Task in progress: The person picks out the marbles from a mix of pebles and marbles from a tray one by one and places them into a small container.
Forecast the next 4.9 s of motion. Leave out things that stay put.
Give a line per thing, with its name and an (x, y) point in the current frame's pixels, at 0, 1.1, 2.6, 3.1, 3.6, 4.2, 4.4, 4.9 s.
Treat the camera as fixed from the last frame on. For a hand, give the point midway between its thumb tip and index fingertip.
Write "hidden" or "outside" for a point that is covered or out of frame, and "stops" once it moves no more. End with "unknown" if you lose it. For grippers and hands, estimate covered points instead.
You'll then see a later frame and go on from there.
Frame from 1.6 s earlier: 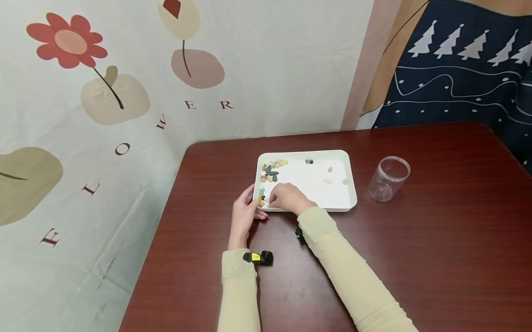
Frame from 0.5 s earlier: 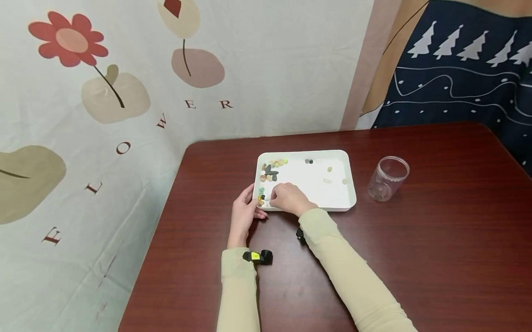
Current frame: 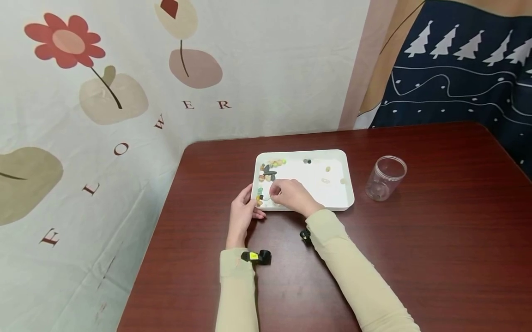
pale clear glass marble: (272, 196) (286, 188) (335, 167) (355, 160) (378, 156) (396, 154) (398, 155) (392, 159)
right hand: (265, 197) (277, 189) (327, 167) (349, 159) (372, 155) (390, 153) (392, 154) (386, 159)

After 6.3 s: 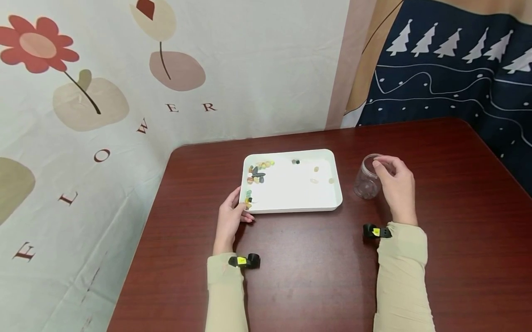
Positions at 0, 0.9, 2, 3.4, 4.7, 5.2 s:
right hand: (371, 160) (375, 155) (353, 151) (265, 184) (242, 190) (240, 191)

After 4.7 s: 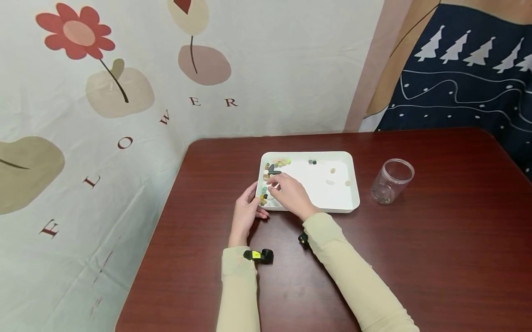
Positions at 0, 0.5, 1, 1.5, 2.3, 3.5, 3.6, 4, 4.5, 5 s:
light green glass marble: (263, 192) hidden hidden hidden hidden (270, 187) (272, 186) (279, 183) (289, 181) (307, 180)
right hand: (260, 186) (257, 188) (257, 191) (256, 193) (256, 193) (262, 188) (264, 187) (270, 184) (281, 181) (298, 181)

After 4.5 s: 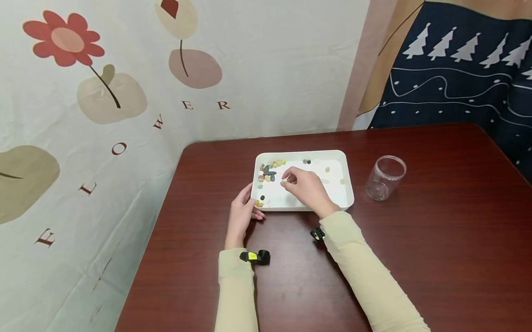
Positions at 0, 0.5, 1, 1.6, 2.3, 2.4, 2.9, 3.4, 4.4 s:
light green glass marble: (283, 181) (302, 179) (315, 178) (327, 173) (350, 163) (352, 162) (374, 157) (390, 156) (395, 159)
right hand: (275, 182) (292, 181) (306, 179) (318, 174) (343, 163) (346, 162) (366, 155) (383, 154) (388, 158)

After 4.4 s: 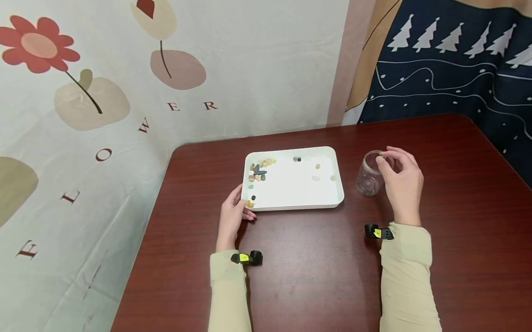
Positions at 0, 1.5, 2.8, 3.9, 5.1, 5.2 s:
right hand: (375, 154) (372, 159) (380, 152) (344, 156) (301, 154) (299, 154)

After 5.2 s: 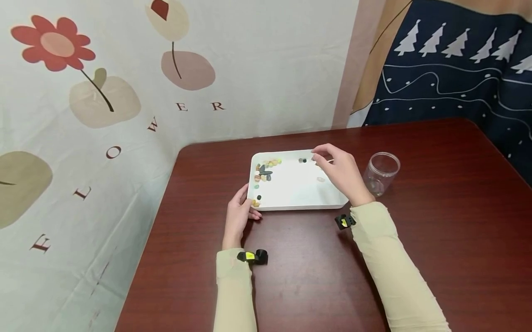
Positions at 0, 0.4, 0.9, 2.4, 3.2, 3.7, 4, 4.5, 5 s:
right hand: (306, 154) (303, 154) (301, 152) (295, 161) (293, 164) (295, 166) (297, 167) (298, 170) (301, 164)

